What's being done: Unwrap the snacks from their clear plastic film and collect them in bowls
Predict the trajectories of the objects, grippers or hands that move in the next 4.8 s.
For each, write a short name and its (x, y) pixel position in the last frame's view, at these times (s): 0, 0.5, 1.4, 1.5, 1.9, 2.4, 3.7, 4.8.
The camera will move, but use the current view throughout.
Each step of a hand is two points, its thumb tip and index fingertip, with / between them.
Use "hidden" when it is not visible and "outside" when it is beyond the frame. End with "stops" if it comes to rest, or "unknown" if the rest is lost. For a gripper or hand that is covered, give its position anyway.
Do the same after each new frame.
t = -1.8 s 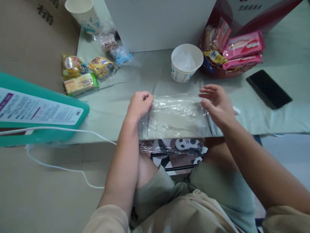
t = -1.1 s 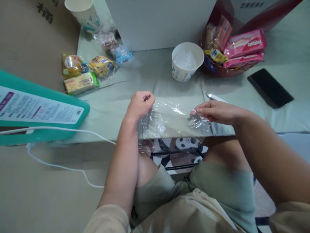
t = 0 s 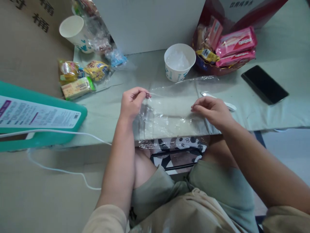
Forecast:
clear plastic film: (172, 110) (176, 109) (170, 127) (170, 127) (164, 125) (173, 102) (187, 123) (189, 117)
left hand: (145, 93)/(148, 96) (149, 97)/(147, 92) (148, 108)/(147, 110) (147, 108)/(148, 109) (147, 109)/(145, 105) (170, 102)/(168, 105) (185, 116)/(180, 105) (190, 122)/(189, 114)
right hand: (192, 106)/(196, 105) (206, 99)/(208, 101) (207, 133)/(198, 135) (211, 138)/(199, 135) (172, 120)/(170, 114) (178, 102)/(185, 102) (194, 118)/(196, 119) (195, 112)/(198, 111)

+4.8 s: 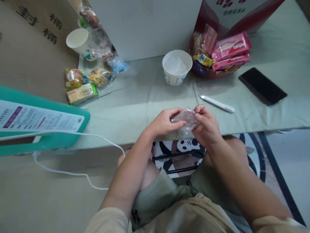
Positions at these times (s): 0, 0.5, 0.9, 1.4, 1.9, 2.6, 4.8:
clear plastic film: (186, 120) (199, 61) hidden hidden hidden hidden hidden
blue snack packet: (119, 65) (119, 65) (119, 65) (115, 67) (130, 87) (176, 108) (177, 97)
clear plastic film: (121, 67) (121, 67) (121, 67) (117, 70) (131, 87) (176, 109) (178, 97)
white utility knife: (217, 104) (217, 104) (217, 104) (217, 104) (217, 104) (217, 104) (213, 97)
left hand: (188, 125)/(187, 117) (171, 101)/(171, 100) (169, 102)/(169, 103) (162, 108)/(163, 109) (161, 108)/(159, 113) (173, 106)/(169, 99) (182, 103)/(175, 90)
right hand: (192, 115)/(195, 114) (192, 71)/(201, 70) (175, 79)/(174, 78) (125, 85)/(110, 69) (130, 89)/(126, 86) (179, 117)/(178, 117) (203, 98)/(196, 104)

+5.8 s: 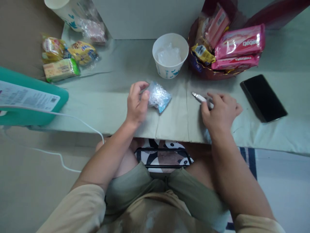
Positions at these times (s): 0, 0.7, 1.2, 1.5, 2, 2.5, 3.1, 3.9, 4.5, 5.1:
blue snack packet: (159, 98) (171, 108) (169, 98) (166, 99) (165, 98) (160, 113) (160, 106) (226, 45) (222, 48) (222, 48)
clear plastic film: (158, 96) (163, 105) (161, 92) (160, 96) (160, 93) (151, 106) (149, 102) (162, 111) (156, 103) (161, 105)
white utility knife: (203, 100) (209, 108) stops
left hand: (152, 94)/(149, 87) (146, 91)/(143, 94) (155, 96)/(145, 84) (145, 93)/(134, 79) (146, 89)/(133, 80) (132, 87)/(128, 91) (140, 100)/(132, 92) (139, 100)/(135, 93) (136, 86)/(137, 87) (146, 103)/(146, 94)
right hand: (202, 103)/(204, 96) (192, 107)/(190, 106) (181, 111)/(177, 111) (183, 105)/(183, 95) (180, 113)/(176, 116) (163, 127)/(155, 122) (162, 119)/(163, 101) (220, 63)/(240, 34) (175, 97)/(173, 98) (189, 100)/(185, 97)

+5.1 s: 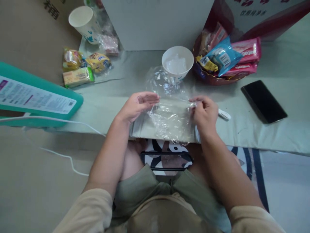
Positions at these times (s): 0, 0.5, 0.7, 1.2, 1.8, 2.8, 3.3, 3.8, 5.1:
clear plastic film: (170, 107) (160, 96) (157, 105) (163, 107) (164, 105) (168, 99) (167, 104) (174, 101) (171, 91)
left hand: (156, 105)/(156, 97) (150, 91)/(149, 92) (159, 100)/(155, 102) (141, 85)/(140, 87) (143, 91)/(142, 92) (135, 82)/(137, 96) (141, 98)/(135, 86) (144, 87)/(138, 81) (145, 90)/(160, 90)
right hand: (195, 102)/(191, 100) (175, 111)/(188, 89) (171, 105)/(183, 89) (198, 94)/(201, 88) (187, 98)/(191, 94) (211, 93)/(211, 100) (192, 108)/(198, 99) (199, 97)/(209, 97) (176, 131)/(171, 119)

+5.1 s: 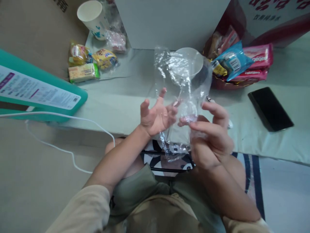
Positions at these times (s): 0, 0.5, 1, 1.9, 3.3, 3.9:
clear plastic film: (181, 94) (160, 102) (173, 108) (174, 105) (177, 117) (183, 116)
left hand: (154, 91)/(167, 92) (159, 97)/(146, 87) (157, 96)/(155, 92) (161, 111)/(160, 110) (166, 109)/(164, 113) (190, 119)/(185, 108)
right hand: (184, 135)/(181, 122) (168, 130)/(163, 118) (186, 107)/(185, 109) (183, 117)/(183, 118) (196, 111)/(193, 114) (190, 115)/(185, 114)

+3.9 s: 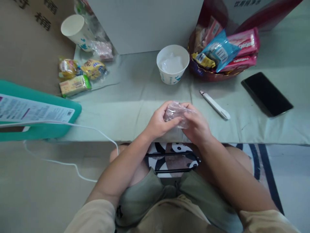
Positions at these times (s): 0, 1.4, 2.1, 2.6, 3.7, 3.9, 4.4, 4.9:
white utility knife: (215, 105) (215, 105) (215, 105) (215, 105) (215, 105) (206, 100) (174, 101) (195, 105)
pink snack in clear film: (102, 50) (102, 50) (107, 60) (147, 96) (159, 97) (156, 93) (169, 96) (156, 99)
left hand: (183, 117)/(178, 106) (141, 55)/(139, 54) (103, 42)/(104, 49) (122, 83)/(132, 89) (163, 99)/(152, 89) (162, 97)/(148, 88) (173, 106)/(163, 94) (155, 97)/(142, 89)
right hand: (182, 112)/(178, 112) (186, 106)/(183, 110) (166, 112)/(165, 117) (171, 112)/(166, 101) (192, 105)/(193, 93) (205, 103)/(205, 98) (171, 104)/(173, 117) (191, 107)/(195, 110)

